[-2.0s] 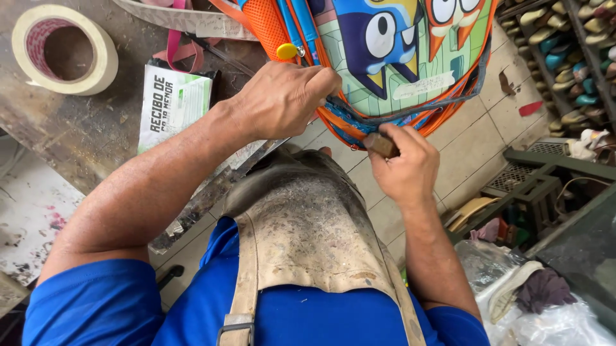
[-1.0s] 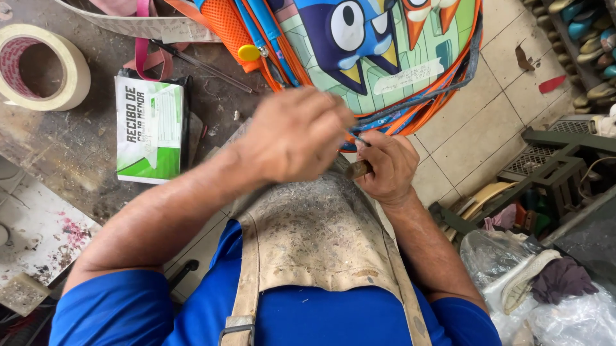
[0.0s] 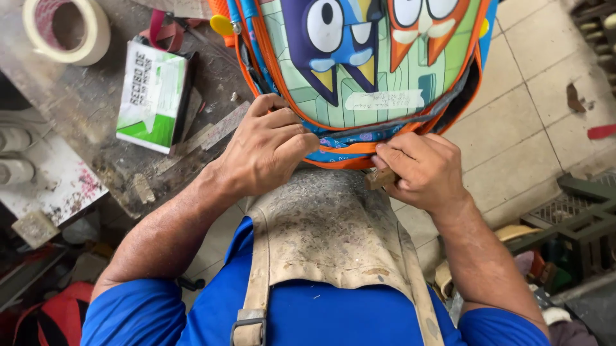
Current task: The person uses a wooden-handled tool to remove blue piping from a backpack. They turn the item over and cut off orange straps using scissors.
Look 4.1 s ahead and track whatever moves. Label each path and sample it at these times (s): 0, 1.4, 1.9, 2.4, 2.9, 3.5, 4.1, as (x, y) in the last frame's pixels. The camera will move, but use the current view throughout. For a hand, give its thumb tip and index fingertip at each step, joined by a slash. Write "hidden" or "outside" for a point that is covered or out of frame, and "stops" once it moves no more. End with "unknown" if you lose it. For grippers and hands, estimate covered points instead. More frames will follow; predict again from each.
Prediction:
blue and orange cartoon backpack: (361, 58) (351, 81) (346, 92) (330, 76) (309, 41) (296, 36) (312, 23)
wooden-handled knife: (381, 178) (376, 191) (374, 188) (374, 185) (414, 157) (475, 143) (430, 98)
left hand: (311, 143)/(313, 147) (291, 158)/(291, 163) (281, 181)/(284, 195) (276, 173)/(284, 178) (239, 142)/(248, 146) (268, 133)/(261, 159) (279, 150)/(274, 130)
right hand: (377, 169)/(377, 150) (369, 175)/(371, 168) (370, 184)/(374, 177) (362, 176)/(358, 168) (375, 154)/(379, 125) (436, 124)/(448, 123) (386, 109)/(398, 91)

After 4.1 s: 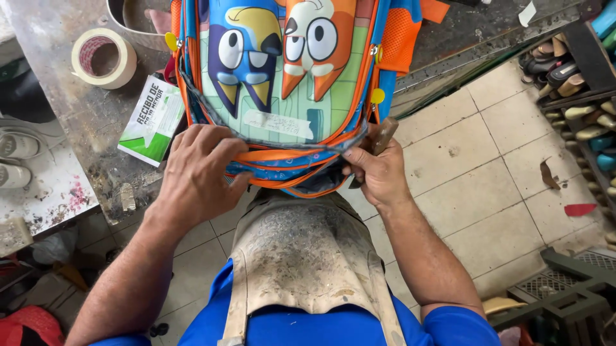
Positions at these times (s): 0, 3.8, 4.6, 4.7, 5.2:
blue and orange cartoon backpack: (284, 77) outside outside outside outside
wooden-handled knife: (377, 144) hidden outside outside (424, 90)
right hand: (342, 149)/(353, 136) outside outside outside (402, 60)/(447, 39)

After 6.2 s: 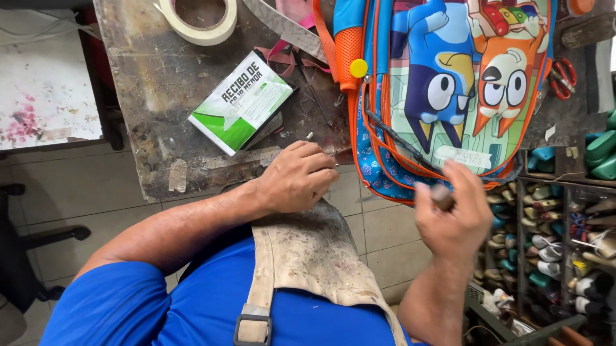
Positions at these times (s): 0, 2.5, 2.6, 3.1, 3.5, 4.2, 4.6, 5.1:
blue and orange cartoon backpack: (448, 86) hidden hidden outside (467, 108) (455, 122) (542, 77) outside
wooden-handled knife: (442, 197) hidden hidden hidden outside (485, 187) outside outside
left hand: (333, 175)/(332, 179) (412, 144)/(417, 145) (424, 141)/(430, 142) (614, 114)/outside (458, 50)/(434, 9) (456, 84)/(434, 32) (500, 96)/(582, 57) unknown

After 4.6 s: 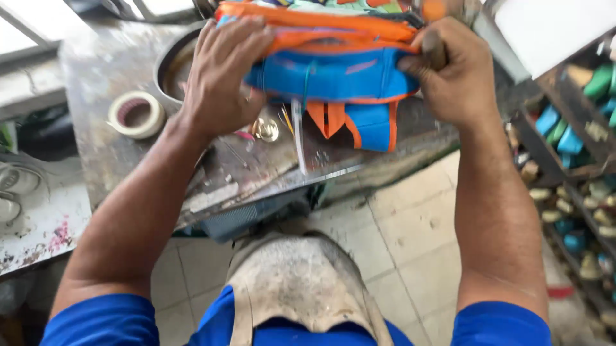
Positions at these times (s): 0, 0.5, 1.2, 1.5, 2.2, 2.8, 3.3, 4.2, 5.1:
blue and orange cartoon backpack: (327, 62) outside (284, 36) outside (299, 117) (298, 128) (289, 97) (290, 41) (302, 50)
wooden-handled knife: (433, 50) outside outside outside (403, 88) (404, 95) stops
right hand: (399, 57)/(416, 55) outside outside outside (404, 101)/(411, 81) (324, 202)/(333, 195) (336, 138)/(335, 126) outside outside

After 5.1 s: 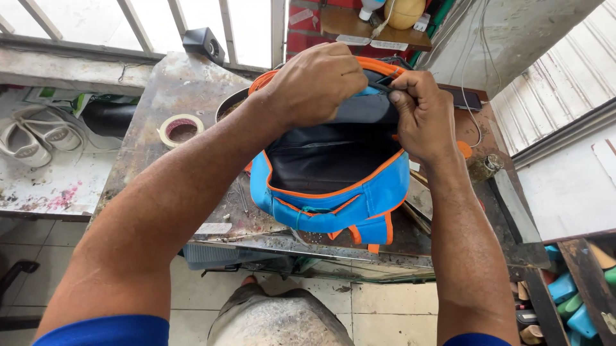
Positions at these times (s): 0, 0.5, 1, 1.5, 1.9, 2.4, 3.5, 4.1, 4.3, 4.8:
blue and orange cartoon backpack: (332, 154) (321, 152) (319, 162) (318, 163) (320, 163) (318, 161) (322, 157) stops
left hand: (350, 84)/(357, 88) (343, 108)/(344, 104) (352, 132)/(344, 121) (350, 129)/(346, 130) (346, 128)/(343, 132) (336, 121)/(332, 132) (330, 119)/(319, 123) (329, 116)/(329, 119) (333, 114)/(328, 119) (320, 118)/(331, 116)
right hand: (396, 91)/(396, 87) (391, 94)/(394, 87) (379, 118)/(381, 114) (369, 126)/(366, 121) (364, 126)/(360, 127) (355, 127)/(356, 125) (362, 118)/(363, 125) (352, 119)/(349, 99) (345, 118)/(342, 105) (348, 113)/(352, 117)

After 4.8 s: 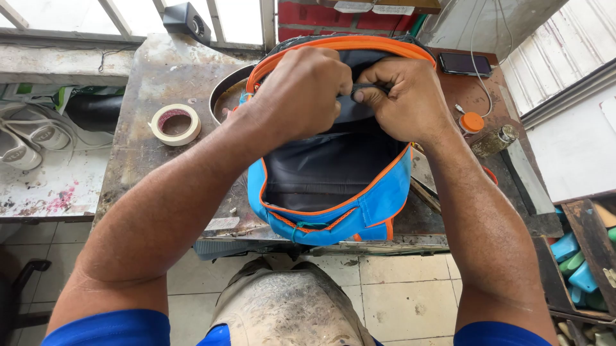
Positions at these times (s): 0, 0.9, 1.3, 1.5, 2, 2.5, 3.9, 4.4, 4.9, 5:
blue and orange cartoon backpack: (332, 142) (329, 148) (328, 148) (327, 148) (327, 150) (327, 150) (323, 158) (315, 162) (310, 162) (309, 162)
left hand: (327, 101)/(340, 98) (328, 117)/(351, 101) (310, 100)/(347, 92) (311, 96)/(317, 91) (314, 120)/(314, 106) (334, 120)/(319, 95) (291, 106)/(291, 96) (300, 99)/(290, 87) (283, 102)/(315, 114) (280, 102)/(311, 112)
right hand: (357, 93)/(363, 98) (352, 101)/(352, 99) (351, 100)/(356, 102) (358, 96)/(363, 100) (357, 93)/(361, 99) (358, 96)/(365, 105) (351, 103)/(355, 104) (342, 122)/(351, 120) (338, 123)/(349, 123) (338, 127)/(347, 127)

